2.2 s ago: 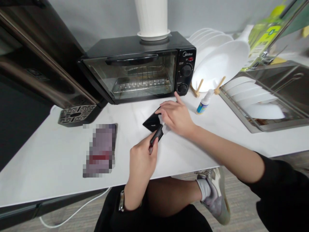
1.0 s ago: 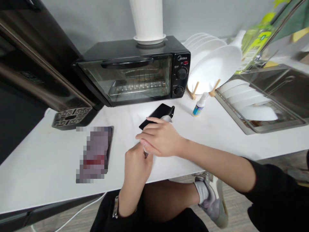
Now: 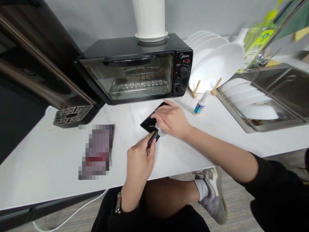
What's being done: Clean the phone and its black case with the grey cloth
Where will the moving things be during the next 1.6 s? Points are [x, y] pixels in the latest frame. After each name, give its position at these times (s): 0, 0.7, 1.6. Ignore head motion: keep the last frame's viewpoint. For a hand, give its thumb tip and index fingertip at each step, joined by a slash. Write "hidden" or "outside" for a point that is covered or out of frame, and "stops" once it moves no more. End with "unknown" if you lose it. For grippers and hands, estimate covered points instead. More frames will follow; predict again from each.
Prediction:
phone in black case: [154, 137] [173, 111] [153, 138]
grey cloth: [160, 131] [169, 116] [158, 132]
left hand: [152, 142]/[155, 140] [151, 142]/[153, 147] [152, 142]/[154, 143]
right hand: [155, 119]/[152, 123] [148, 130]/[147, 130] [152, 123]/[151, 126]

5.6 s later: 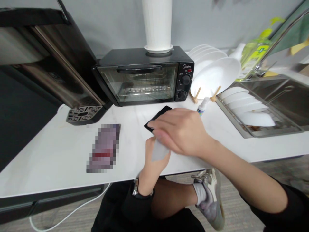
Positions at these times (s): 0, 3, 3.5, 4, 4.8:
grey cloth: [160, 150] [157, 166] [166, 151] [168, 155] [188, 145]
right hand: [154, 128]/[154, 131] [143, 140]/[146, 136] [150, 129]/[155, 134] [155, 134]/[159, 142] [196, 161]/[189, 143]

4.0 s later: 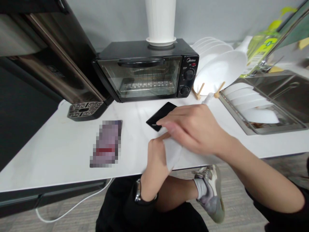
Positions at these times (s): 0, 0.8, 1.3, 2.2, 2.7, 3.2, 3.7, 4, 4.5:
phone in black case: hidden [166, 144] [176, 143] [178, 144] [179, 144] [179, 145] [177, 146] stops
grey cloth: [173, 151] [191, 142] [173, 138] [189, 140] [191, 133] [192, 136] [190, 134] [188, 135] [193, 134]
left hand: [171, 144]/[174, 148] [163, 156]/[155, 132] [163, 154]/[157, 128] [169, 161]/[164, 131] [170, 160]/[165, 131] stops
right hand: [160, 130]/[163, 139] [199, 158]/[192, 140] [156, 173]/[161, 143] [186, 158]/[180, 141] [189, 145]/[187, 136] [186, 155]/[183, 136] [175, 156]/[178, 134] [179, 155]/[176, 137] [181, 152]/[180, 134]

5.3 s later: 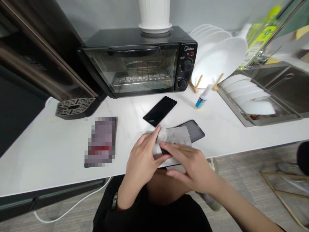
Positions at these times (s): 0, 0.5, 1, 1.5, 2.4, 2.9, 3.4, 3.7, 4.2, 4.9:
phone in black case: [182, 136] [185, 134] [181, 136] [174, 138] [174, 139] [183, 135] [175, 139] [185, 135] [188, 134] [178, 138]
grey cloth: [174, 140] [172, 138] [179, 136] [191, 128] [194, 129] [172, 138] [189, 127] [171, 138] [170, 137] [193, 129]
right hand: [164, 178]/[160, 147] [157, 181]/[157, 147] [169, 166]/[167, 140] [179, 149]/[178, 128] [185, 151]/[183, 130] [168, 168]/[164, 143] [179, 151]/[179, 129] [158, 183]/[158, 147] [154, 179]/[155, 148] [180, 146]/[181, 127]

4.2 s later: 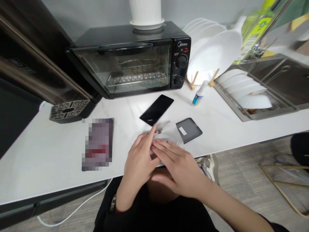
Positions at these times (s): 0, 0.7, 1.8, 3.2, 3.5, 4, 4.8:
phone in black case: [183, 133] [174, 137] [179, 135] [176, 135] [165, 112] stops
silver-backed phone: [157, 110] [157, 110] [157, 110] [157, 110] [157, 110] [147, 103] [166, 143]
grey cloth: [168, 136] [190, 127] [167, 141] [190, 121] [191, 120] [187, 120] [183, 125]
left hand: [160, 151]/[156, 125] [165, 153]/[158, 124] [158, 149]/[157, 125] [164, 153]/[158, 125] [158, 127]/[150, 110] [143, 113]/[142, 112] [164, 147]/[163, 138]
right hand: [152, 180]/[152, 148] [178, 145]/[178, 126] [153, 186]/[152, 152] [181, 143]/[173, 128] [186, 141]/[177, 126] [184, 131]/[173, 125] [189, 133]/[178, 126]

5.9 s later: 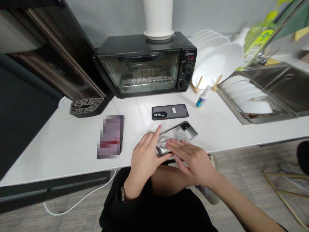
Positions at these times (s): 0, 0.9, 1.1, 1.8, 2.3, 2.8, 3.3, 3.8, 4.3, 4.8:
grey cloth: [173, 139] [170, 139] [190, 129] [175, 131] [179, 131] [177, 131] [185, 128] [193, 127] [196, 131] [190, 135]
left hand: [167, 150]/[161, 126] [167, 148]/[160, 125] [172, 153]/[161, 125] [168, 149]/[161, 125] [168, 149]/[162, 125] [168, 149]/[161, 124] [171, 152]/[161, 124] stops
right hand: [178, 157]/[166, 145] [161, 174]/[160, 148] [181, 149]/[179, 132] [158, 163]/[164, 136] [161, 160]/[166, 134] [161, 159]/[165, 134] [169, 152]/[173, 128] [178, 145]/[181, 124] [185, 148]/[186, 127] [181, 155]/[180, 134]

